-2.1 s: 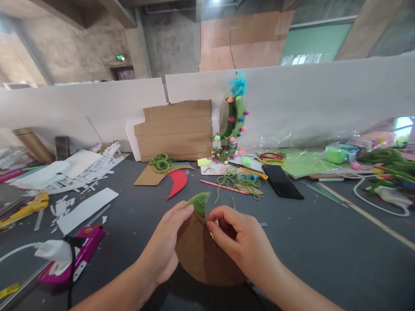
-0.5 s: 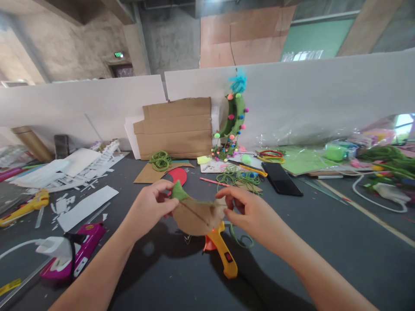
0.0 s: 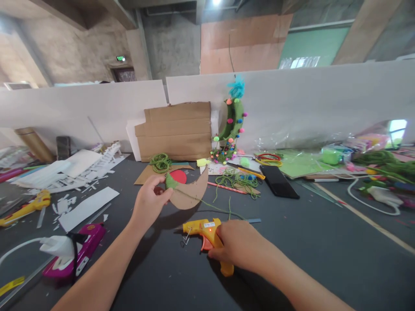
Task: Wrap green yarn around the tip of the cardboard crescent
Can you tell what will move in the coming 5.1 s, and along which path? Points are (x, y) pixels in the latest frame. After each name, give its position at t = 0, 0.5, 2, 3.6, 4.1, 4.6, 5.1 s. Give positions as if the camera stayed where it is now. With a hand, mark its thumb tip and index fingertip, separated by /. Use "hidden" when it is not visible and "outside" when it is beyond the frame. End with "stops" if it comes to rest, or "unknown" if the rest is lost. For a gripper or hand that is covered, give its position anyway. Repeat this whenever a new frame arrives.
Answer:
brown cardboard crescent: (188, 196) (184, 193) (190, 201) (193, 208) (194, 208) (197, 203) (185, 186)
yellow hot glue gun: (209, 233) (216, 199) (223, 194) (214, 208) (217, 204) (230, 193) (198, 232)
green yarn strand: (198, 200) (186, 198) (192, 202) (183, 191) (189, 199) (190, 204) (185, 198)
left hand: (173, 189)/(171, 186) (169, 187)/(167, 183) (178, 190)/(179, 185) (181, 192)/(180, 190) (181, 192)/(180, 189) (179, 191)/(179, 187) (166, 183)/(165, 179)
right hand: (211, 251)/(230, 253) (220, 202)/(214, 218) (215, 209)/(209, 204) (207, 213)/(200, 205) (209, 209)/(204, 207) (218, 200)/(216, 197) (201, 240)/(208, 250)

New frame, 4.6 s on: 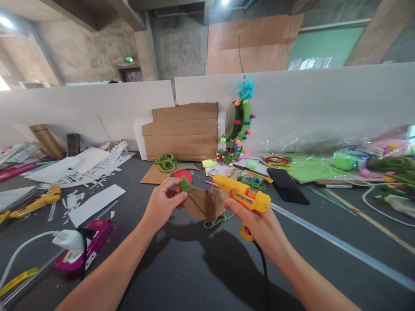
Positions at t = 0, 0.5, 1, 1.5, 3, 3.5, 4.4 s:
brown cardboard crescent: (205, 205) (193, 187) (209, 200) (200, 216) (220, 256) (221, 260) (222, 266)
yellow hot glue gun: (243, 196) (207, 234) (236, 255) stops
green yarn strand: (198, 206) (192, 198) (202, 208) (209, 202) (211, 223) stops
left hand: (188, 192)/(187, 188) (174, 182)/(173, 179) (189, 194)/(189, 191) (183, 198)/(185, 194) (204, 222)/(210, 213) (202, 221)/(209, 216) (208, 222)/(210, 210)
right hand: (228, 202)/(224, 199) (209, 243)/(215, 253) (214, 213)/(217, 215) (233, 194)/(235, 198) (218, 222)/(221, 227) (217, 223)/(215, 230) (217, 223)/(219, 229)

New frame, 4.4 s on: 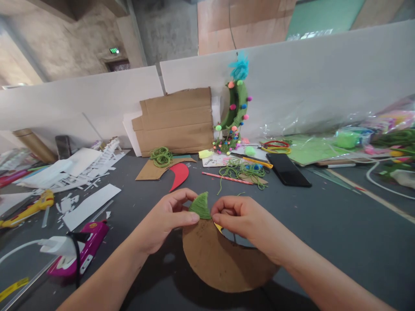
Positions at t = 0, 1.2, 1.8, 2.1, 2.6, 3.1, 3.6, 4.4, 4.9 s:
brown cardboard crescent: (218, 263) (212, 268) (185, 271) (180, 273) (167, 258) (168, 259) (191, 246) (184, 240) (165, 217)
yellow hot glue gun: (219, 228) (219, 228) (219, 228) (219, 228) (219, 228) (219, 228) (219, 228) (219, 228) (196, 238)
green yarn strand: (206, 215) (212, 219) (203, 213) (203, 214) (211, 206) (212, 209) (217, 204) (212, 190) (188, 205)
left hand: (202, 217)/(203, 204) (202, 206)/(213, 201) (205, 241)/(218, 194) (200, 231)/(215, 191) (199, 212)/(213, 201) unknown
right hand: (212, 216)/(214, 222) (216, 223)/(220, 232) (206, 218)/(210, 224) (209, 216)/(211, 222) (216, 209)/(218, 215) (217, 209)/(218, 216) (223, 204)/(227, 209) (239, 186)/(232, 183) (214, 251)/(225, 251)

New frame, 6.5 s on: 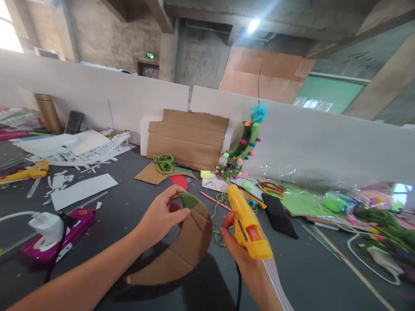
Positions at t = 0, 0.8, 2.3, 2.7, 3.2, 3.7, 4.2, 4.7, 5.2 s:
brown cardboard crescent: (183, 251) (176, 250) (176, 253) (172, 239) (163, 215) (169, 235) (177, 275) (178, 285) (178, 282)
yellow hot glue gun: (248, 225) (227, 236) (232, 234) (245, 218) (198, 254) (214, 287) stops
green yarn strand: (200, 212) (188, 200) (189, 200) (191, 207) (186, 200) (191, 198) (203, 228) (206, 231) (209, 232)
left hand: (191, 211)/(189, 202) (186, 206)/(185, 196) (188, 207)/(187, 197) (182, 198)/(182, 190) (167, 180)/(165, 175) (175, 185)/(173, 177) (194, 221)/(195, 212) (200, 232)/(200, 223) (201, 234)/(204, 225)
right hand: (225, 224)/(228, 221) (212, 235)/(215, 246) (216, 233)/(217, 239) (227, 226)/(224, 219) (196, 258)/(204, 280) (212, 230)/(214, 229) (218, 223)/(217, 214) (215, 235)/(213, 244) (217, 231)/(216, 238)

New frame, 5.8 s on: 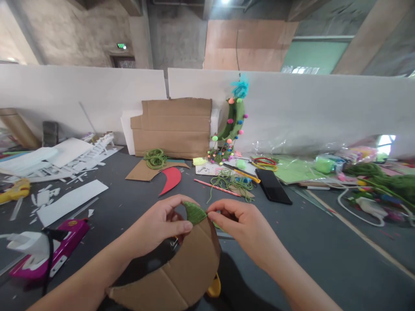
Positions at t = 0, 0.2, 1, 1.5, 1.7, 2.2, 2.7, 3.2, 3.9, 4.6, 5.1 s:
brown cardboard crescent: (179, 276) (185, 278) (170, 276) (171, 275) (169, 275) (168, 277) (168, 275) (168, 276) (167, 276) (166, 278) (167, 272)
green yarn strand: (203, 217) (204, 224) (197, 223) (196, 223) (195, 224) stops
left hand: (196, 225)/(201, 210) (195, 230)/(203, 214) (185, 228)/(195, 219) (185, 227)/(196, 219) (183, 229)/(195, 220) (183, 229)/(192, 223) (182, 231)/(193, 222) (179, 232)/(191, 223) (180, 233)/(190, 225) (183, 231)/(191, 225) (185, 228)/(192, 223)
right hand: (210, 213)/(206, 219) (209, 216)/(207, 225) (201, 218)/(202, 227) (201, 220)/(200, 228) (200, 223)/(199, 231) (199, 225)/(197, 234) (200, 223)/(199, 232) (201, 222)/(201, 231) (199, 225)/(200, 234) stops

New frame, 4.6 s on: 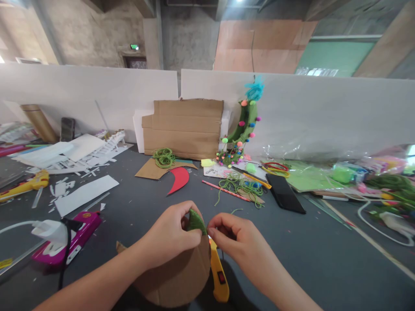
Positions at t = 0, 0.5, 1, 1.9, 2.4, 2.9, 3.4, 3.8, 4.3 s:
brown cardboard crescent: (178, 278) (179, 273) (194, 272) (206, 273) (208, 262) (217, 238) (219, 241) (220, 240) (213, 239)
green yarn strand: (204, 229) (205, 229) (212, 230) (198, 242) (198, 234) (211, 211) (213, 215) (209, 216) (204, 214)
left hand: (195, 233)/(202, 227) (196, 229)/(204, 225) (207, 226)/(207, 226) (191, 232)/(198, 239) (197, 219)/(205, 223) (206, 222)/(208, 202) (206, 221)/(209, 202) (203, 218)/(206, 205) (198, 218)/(203, 213)
right hand: (210, 229)/(208, 238) (210, 227)/(209, 236) (212, 224)/(216, 232) (202, 238)/(201, 234) (205, 233)/(213, 244) (214, 215)/(221, 214) (216, 218)/(212, 220) (218, 216)/(217, 219) (207, 233)/(205, 241)

